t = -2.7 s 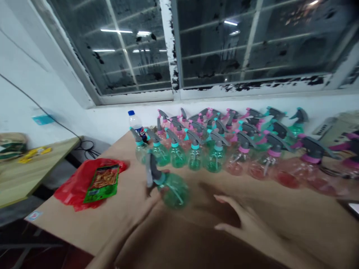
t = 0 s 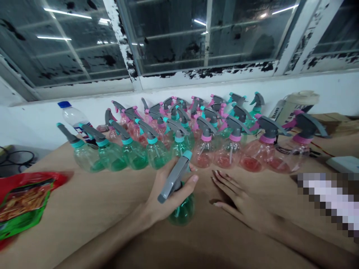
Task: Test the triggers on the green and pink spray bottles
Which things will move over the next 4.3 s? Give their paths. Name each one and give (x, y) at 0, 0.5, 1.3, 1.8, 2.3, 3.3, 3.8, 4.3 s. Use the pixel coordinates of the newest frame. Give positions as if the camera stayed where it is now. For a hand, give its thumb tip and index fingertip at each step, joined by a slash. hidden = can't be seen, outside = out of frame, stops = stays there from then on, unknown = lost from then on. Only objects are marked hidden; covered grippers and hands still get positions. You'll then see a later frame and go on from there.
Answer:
left hand: (195, 176)/(193, 171) (192, 174)/(192, 169) (197, 175)/(193, 171) (195, 176)/(195, 164) (193, 175)/(196, 163) (195, 178)/(195, 166) (195, 179)/(195, 165) (199, 182)/(195, 168)
right hand: (217, 204)/(213, 178) (217, 204)/(213, 178) (217, 203)/(213, 177) (217, 235)/(210, 191) (217, 247)/(205, 204) unknown

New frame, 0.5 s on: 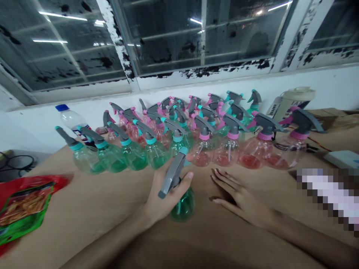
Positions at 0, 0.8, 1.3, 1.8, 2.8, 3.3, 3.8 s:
left hand: (190, 173)/(190, 168) (195, 174)/(191, 169) (194, 175)/(193, 163) (191, 174)/(194, 162) (193, 177)/(193, 165) (193, 177)/(193, 164) (197, 180)/(193, 167)
right hand: (217, 202)/(212, 176) (217, 201)/(212, 175) (218, 233)/(209, 189) (217, 244)/(205, 203) unknown

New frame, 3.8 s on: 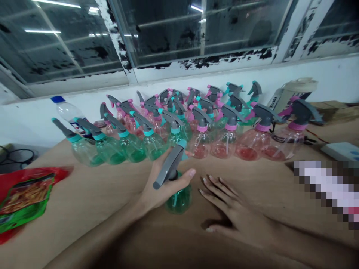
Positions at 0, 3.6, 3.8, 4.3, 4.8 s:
green spray bottle with grey trigger head: (177, 187) (62, 148) stops
green spray bottle with grey trigger head: (83, 147) (70, 170) (83, 196) (187, 185) hidden
left hand: (192, 170)/(189, 157) (70, 161)/(66, 164) (80, 189)/(82, 181) (188, 184)/(191, 162) unknown
right hand: (211, 230)/(201, 193) (214, 221)/(202, 199) (211, 221)/(201, 194) stops

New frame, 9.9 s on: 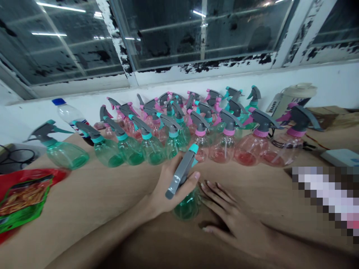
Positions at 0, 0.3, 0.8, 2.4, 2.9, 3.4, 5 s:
green spray bottle with grey trigger head: (185, 194) (186, 195) (185, 195) (72, 158) hidden hidden (79, 151)
green spray bottle with grey trigger head: (107, 149) (107, 149) (107, 149) (107, 149) (107, 149) (107, 149) (167, 204)
left hand: (198, 173)/(196, 167) (199, 170)/(198, 169) (202, 177)/(197, 159) (70, 151)/(71, 149) unknown

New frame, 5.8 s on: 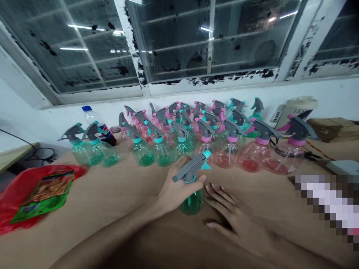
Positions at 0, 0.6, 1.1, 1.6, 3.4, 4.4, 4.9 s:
left hand: (204, 176)/(198, 173) (207, 181)/(199, 150) (201, 171)/(203, 165) (201, 167)/(201, 169) (199, 169)/(201, 161) (198, 168)/(197, 163) (198, 166)/(196, 166)
right hand: (212, 225)/(203, 197) (212, 225)/(203, 197) (212, 224)/(204, 197) (212, 225)/(203, 197) (221, 220)/(213, 189) stops

